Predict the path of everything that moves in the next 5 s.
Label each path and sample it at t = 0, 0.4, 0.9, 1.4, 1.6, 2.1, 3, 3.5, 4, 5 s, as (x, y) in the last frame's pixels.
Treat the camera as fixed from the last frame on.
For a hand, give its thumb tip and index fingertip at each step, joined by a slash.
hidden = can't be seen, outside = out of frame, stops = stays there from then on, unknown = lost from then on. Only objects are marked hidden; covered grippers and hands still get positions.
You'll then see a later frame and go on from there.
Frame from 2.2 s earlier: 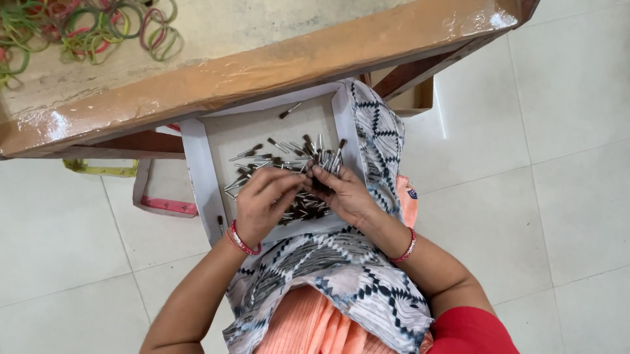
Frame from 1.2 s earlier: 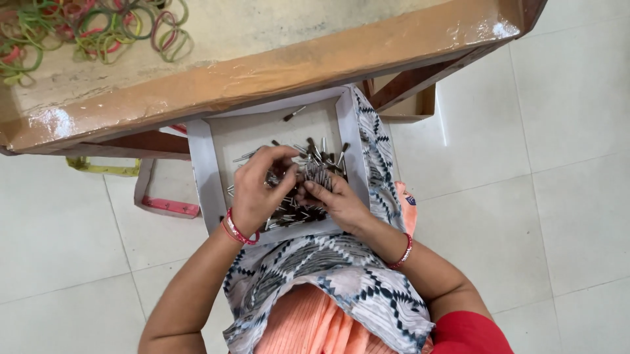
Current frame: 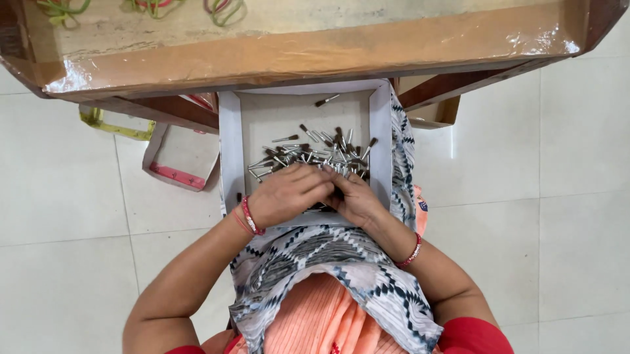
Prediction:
bundle of small metal brush heads: (335, 177) (340, 175) (351, 174) (337, 174) (341, 169) (342, 167) (327, 174) (347, 160) (340, 167) (314, 167)
left hand: (317, 190)/(329, 177) (281, 158)/(282, 149) (296, 158)/(306, 146) (314, 197)/(328, 183) (315, 198)/(330, 187) (320, 182)/(331, 169) (316, 162)/(321, 146) (334, 193)/(329, 175) (332, 180)/(330, 163) (278, 172)/(274, 161)
right hand: (332, 172)/(322, 175) (332, 173)/(323, 175) (347, 168)/(338, 179) (331, 170)/(321, 173) (334, 166)/(325, 162) (340, 161)/(328, 158) (320, 177)/(310, 174) (345, 152)/(332, 154) (336, 160)/(323, 159) (306, 160)/(302, 166)

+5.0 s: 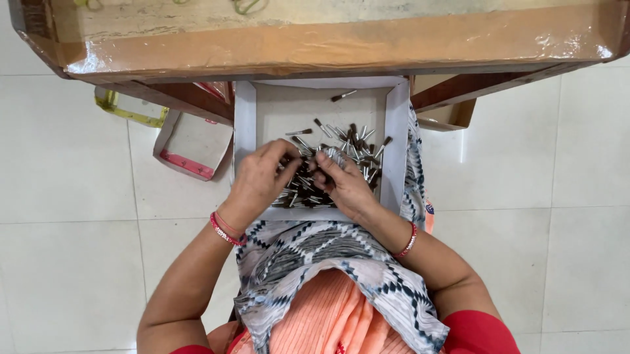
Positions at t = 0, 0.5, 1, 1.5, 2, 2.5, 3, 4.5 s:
bundle of small metal brush heads: (331, 162) (337, 177) (370, 171) (348, 177) stops
left hand: (295, 164)/(293, 152) (312, 180)/(319, 168) (305, 192)/(316, 182) (329, 199)/(344, 184) (327, 171)/(326, 157) (330, 173)/(333, 157) (336, 171)/(350, 150) (349, 184)/(354, 140)
right hand: (323, 155)/(318, 161) (331, 168)/(321, 173) (364, 166)/(354, 165) (345, 172)/(334, 173) (343, 174)/(338, 164) (339, 176)/(333, 167) (332, 183)/(332, 160) (342, 176)/(333, 168)

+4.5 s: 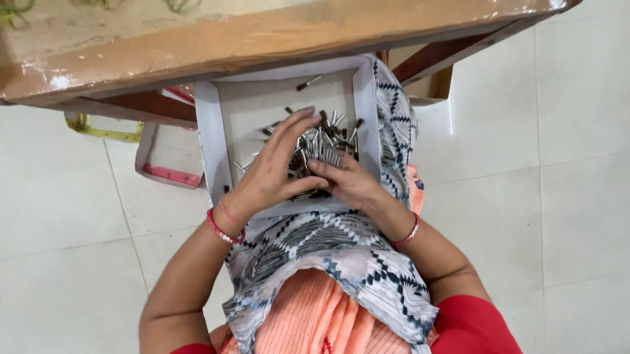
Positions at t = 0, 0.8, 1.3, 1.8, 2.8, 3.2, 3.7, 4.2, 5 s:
bundle of small metal brush heads: (326, 160) (352, 158) (350, 155) (367, 160) (339, 166) (335, 171) (339, 164) (308, 172) (323, 174)
left hand: (318, 170)/(315, 124) (298, 191)/(305, 180) (328, 199)/(327, 186) (314, 180)/(312, 170) (316, 189)/(323, 172) (330, 198)/(336, 149) (261, 194)/(270, 180) (289, 191)/(294, 178) (283, 181)/(286, 163)
right hand: (317, 164)/(309, 157) (343, 154)/(332, 150) (342, 157)/(334, 153) (358, 160)/(350, 152) (329, 167)/(319, 159) (325, 169)/(317, 163) (324, 161)/(323, 167) (305, 170)/(296, 171) (314, 169)/(304, 172)

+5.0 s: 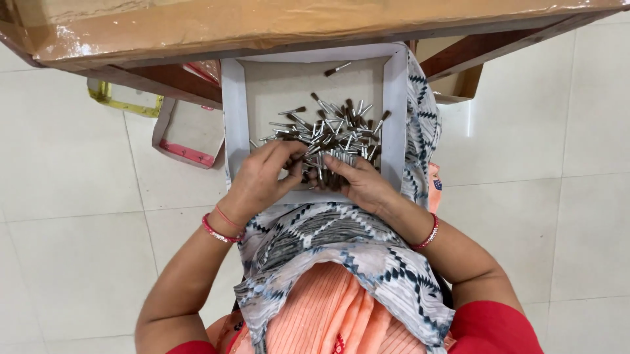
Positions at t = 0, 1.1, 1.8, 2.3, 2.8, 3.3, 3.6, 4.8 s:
bundle of small metal brush heads: (338, 165) (354, 147) (345, 156) (339, 148) (341, 154) (340, 165) (345, 173) (357, 159)
left hand: (297, 168)/(302, 150) (252, 178)/(251, 164) (261, 171)/(262, 154) (276, 186)/(280, 173) (321, 184)/(322, 166) (336, 190)/(348, 140) (340, 198)/(356, 155) (286, 162)/(295, 153)
right hand: (329, 159)/(318, 162) (342, 145)/(336, 140) (336, 155)/(330, 150) (328, 150)/(323, 146) (332, 153)/(325, 152) (329, 168)/(323, 161) (326, 182)/(319, 167) (345, 159)/(341, 154)

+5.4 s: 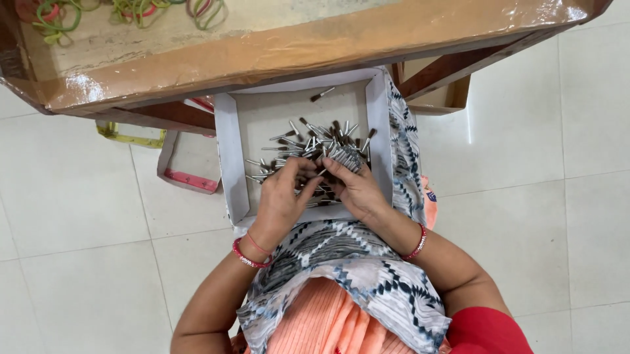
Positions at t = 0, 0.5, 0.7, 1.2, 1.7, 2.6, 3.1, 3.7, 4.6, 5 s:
bundle of small metal brush heads: (342, 163) (340, 165) (333, 173) (362, 168) (370, 157) (343, 167) (368, 166) (348, 163) (365, 154) (367, 157)
small brush head with metal ferrule: (322, 93) (322, 93) (322, 93) (322, 93) (322, 93) (322, 93) (322, 93) (322, 93) (322, 93) (340, 114)
left hand: (320, 178)/(310, 167) (316, 176)/(318, 155) (329, 194)/(324, 141) (294, 134)/(298, 120) (306, 147)/(308, 137) (336, 191)/(333, 152) (326, 136)/(338, 124) (332, 178)/(332, 146) (348, 152)/(352, 136) (327, 124)/(330, 109)
right hand: (332, 161)/(330, 154) (331, 167)/(327, 157) (324, 179)/(320, 167) (340, 172)/(339, 169) (352, 155)/(352, 153) (334, 171)/(329, 161) (354, 165)/(349, 162) (337, 162)/(333, 156) (357, 151)/(351, 147) (355, 157)/(351, 152)

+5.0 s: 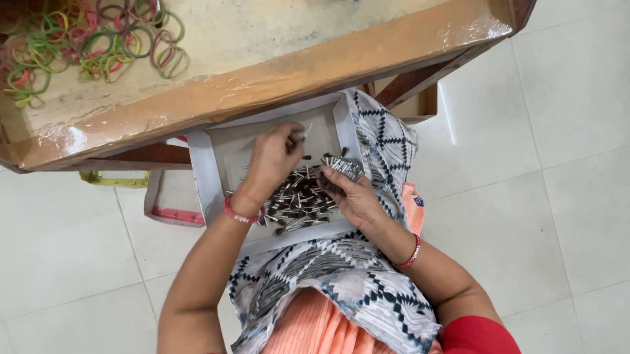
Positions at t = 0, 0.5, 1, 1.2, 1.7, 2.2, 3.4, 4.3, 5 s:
bundle of small metal brush heads: (341, 170) (340, 179) (339, 188) (337, 180) (338, 183) (351, 162) (320, 181) stops
left hand: (297, 143)/(298, 129) (322, 229)/(336, 188) (312, 170)/(319, 156) (322, 179)/(325, 167) (307, 166)/(310, 153) (295, 177)/(293, 169) (296, 204)/(303, 191) (299, 202)/(303, 190) (312, 198)/(310, 189)
right hand: (328, 171)/(325, 167) (306, 210)/(299, 195) (332, 175)/(325, 172) (330, 178)/(324, 175) (325, 185)/(322, 178) (336, 163)/(334, 154) (314, 178)/(308, 177) stops

